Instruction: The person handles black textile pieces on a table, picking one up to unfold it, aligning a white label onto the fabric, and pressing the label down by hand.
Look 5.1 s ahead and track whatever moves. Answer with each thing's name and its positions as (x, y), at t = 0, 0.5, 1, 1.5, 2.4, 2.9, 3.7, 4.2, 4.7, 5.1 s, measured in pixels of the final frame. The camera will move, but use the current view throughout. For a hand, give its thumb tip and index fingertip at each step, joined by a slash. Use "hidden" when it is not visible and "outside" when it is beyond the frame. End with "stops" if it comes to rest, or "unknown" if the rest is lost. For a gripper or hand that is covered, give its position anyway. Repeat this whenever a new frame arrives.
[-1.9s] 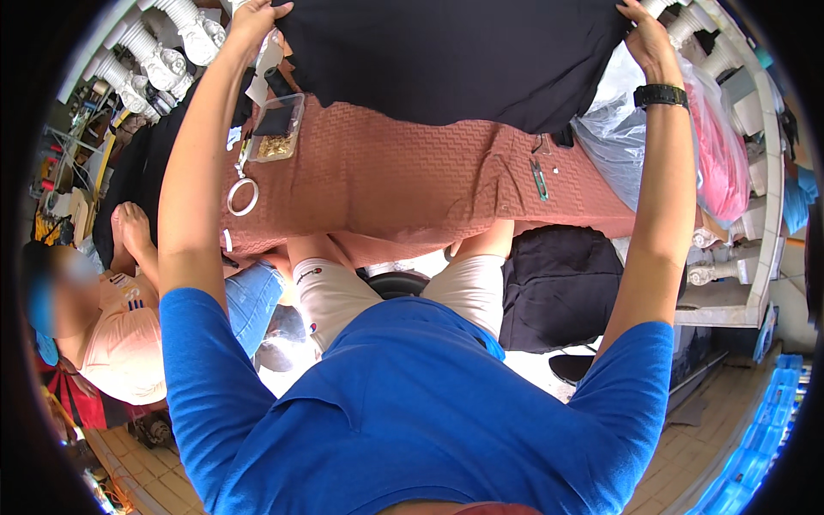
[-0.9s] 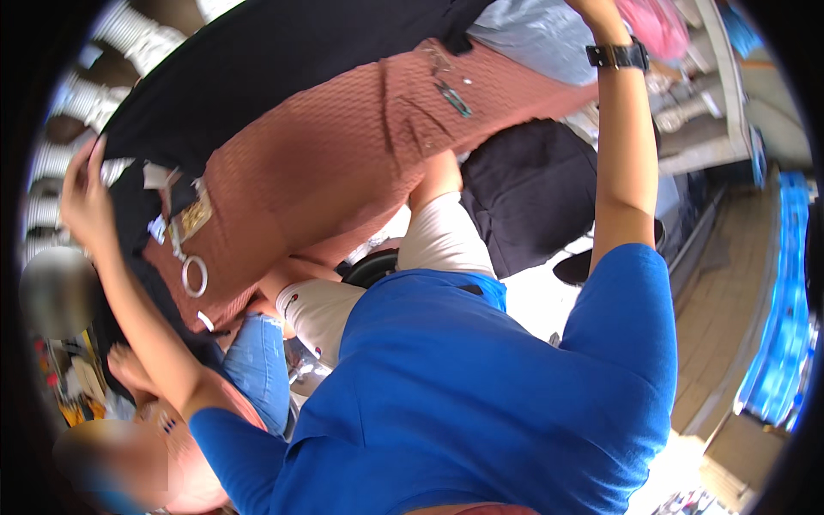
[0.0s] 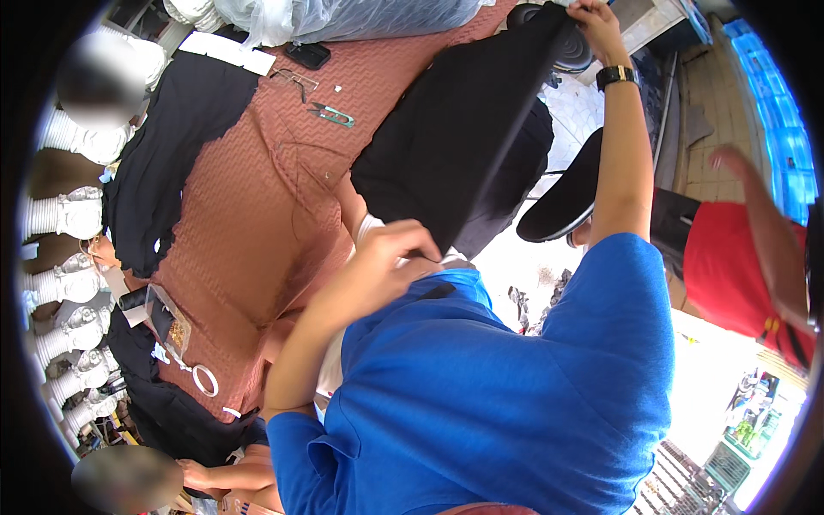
black fabric panel: (457, 135) (466, 153) (459, 152) (272, 267) stops
black fabric panel: hidden hidden hidden hidden (109, 272) (161, 353) (232, 258) (247, 250) (214, 345) (134, 277)
left hand: (436, 265)/(435, 260) (470, 267)/(466, 264) (476, 278)/(476, 257) (241, 287)/(234, 286) (204, 288)/(214, 267) (132, 365)/(127, 330) (230, 349)/(223, 355) (284, 344)/(274, 342) (165, 414)/(159, 398) (95, 399)/(93, 377)
right hand: (576, 12)/(575, 5) (566, 94)/(571, 88) (514, 116)/(528, 117) (270, 137)/(267, 129) (85, 256)/(88, 250) (154, 303)/(126, 236) (327, 186)/(328, 173) (316, 161)/(325, 156) (283, 26)/(232, 9) unknown

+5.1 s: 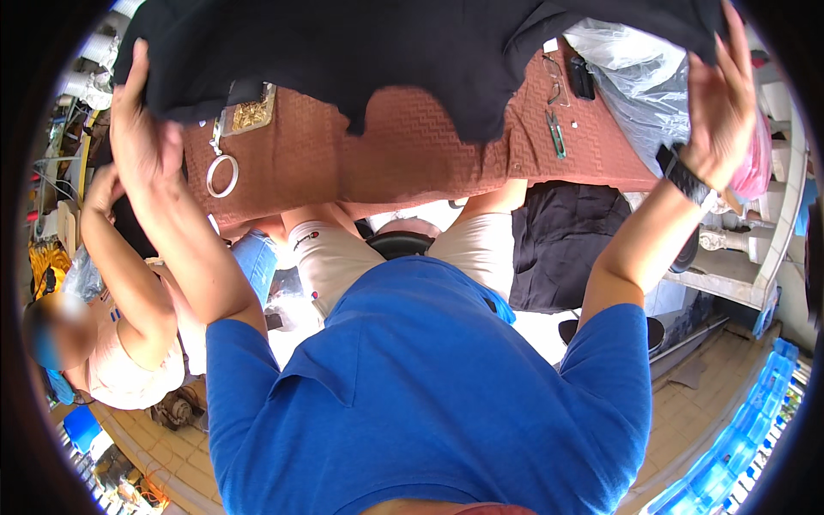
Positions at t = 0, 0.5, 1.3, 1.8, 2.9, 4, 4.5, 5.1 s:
black fabric panel: (418, 45) (391, 170) (393, 171) (399, 159) (407, 159) stops
white notched card template: (550, 44) (550, 44) (550, 44) (550, 44) (550, 44) (550, 44) outside outside
left hand: (138, 60)/(163, 41) (234, 224)/(238, 212) (293, 134)/(288, 128) (325, 65)/(319, 67) (344, 82)/(333, 56) (474, 90)/(476, 63) (475, 66)/(470, 47) (424, 96)/(422, 78)
right hand: (723, 50)/(721, 14) (582, 239)/(575, 215) (500, 95)/(501, 90) (471, 53)/(478, 49) (435, 80)/(446, 54) (533, 105)/(541, 102) (537, 39)/(538, 24) (526, 39)/(528, 22)

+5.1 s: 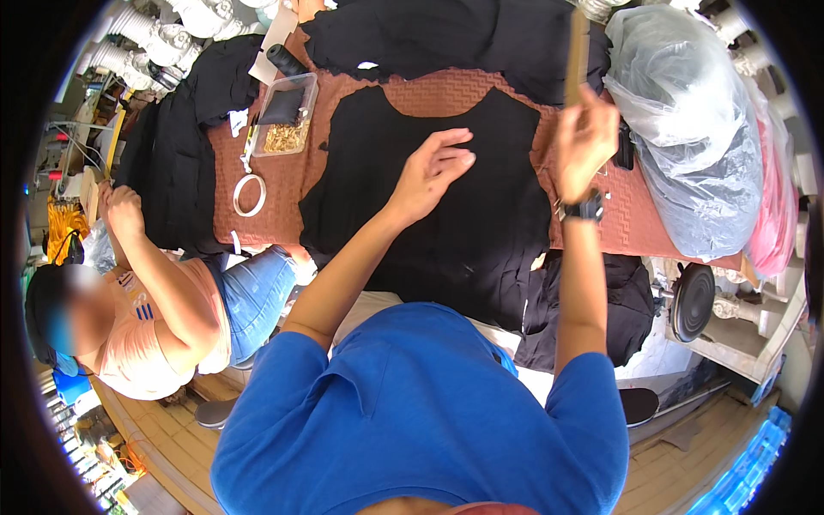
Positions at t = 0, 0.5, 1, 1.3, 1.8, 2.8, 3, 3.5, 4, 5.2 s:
white notched card template: (575, 62) (436, 137) (471, 149) (467, 150) (469, 152) (473, 139) stops
left hand: (467, 155)/(467, 133) (448, 157)/(428, 136) (463, 144)/(447, 127) (351, 91)/(342, 87) (462, 214)/(470, 173) (469, 196)/(471, 157) (468, 196)/(472, 159) stops
right hand: (579, 106)/(584, 88) (502, 116)/(509, 103) (496, 111)/(501, 93) stops

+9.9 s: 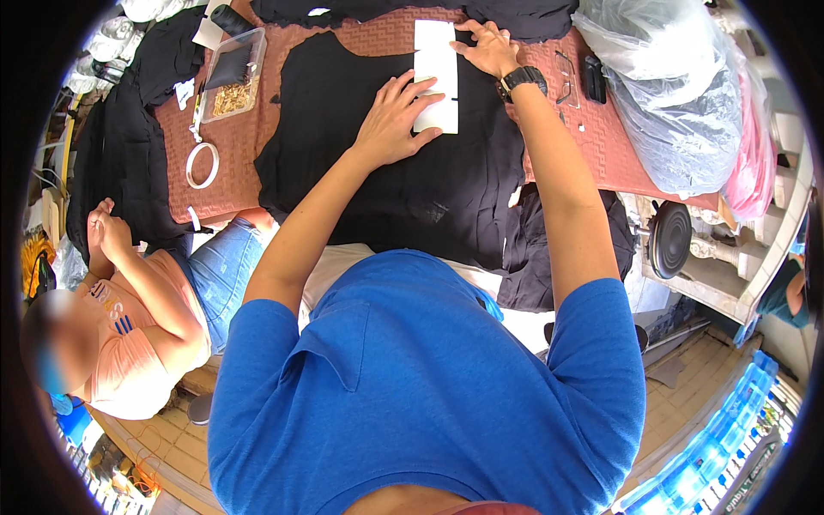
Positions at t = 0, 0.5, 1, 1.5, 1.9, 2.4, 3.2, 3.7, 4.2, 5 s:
small gold metal tag: hidden hidden hidden hidden hidden hidden hidden (379, 70) (451, 95) (462, 92)

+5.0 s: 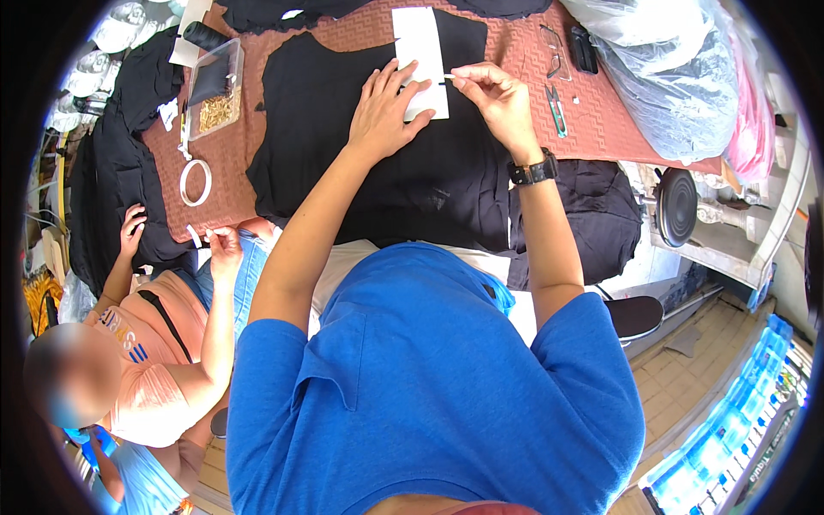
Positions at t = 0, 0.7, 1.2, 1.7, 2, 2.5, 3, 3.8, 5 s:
right hand: (458, 81)/(455, 71) (443, 78)/(431, 65) (449, 77)/(445, 70) (451, 78)/(450, 71) (449, 78)/(449, 70) (452, 80)/(452, 72) (450, 79)/(450, 74) (434, 70)/(438, 60) (339, 40)/(339, 35)

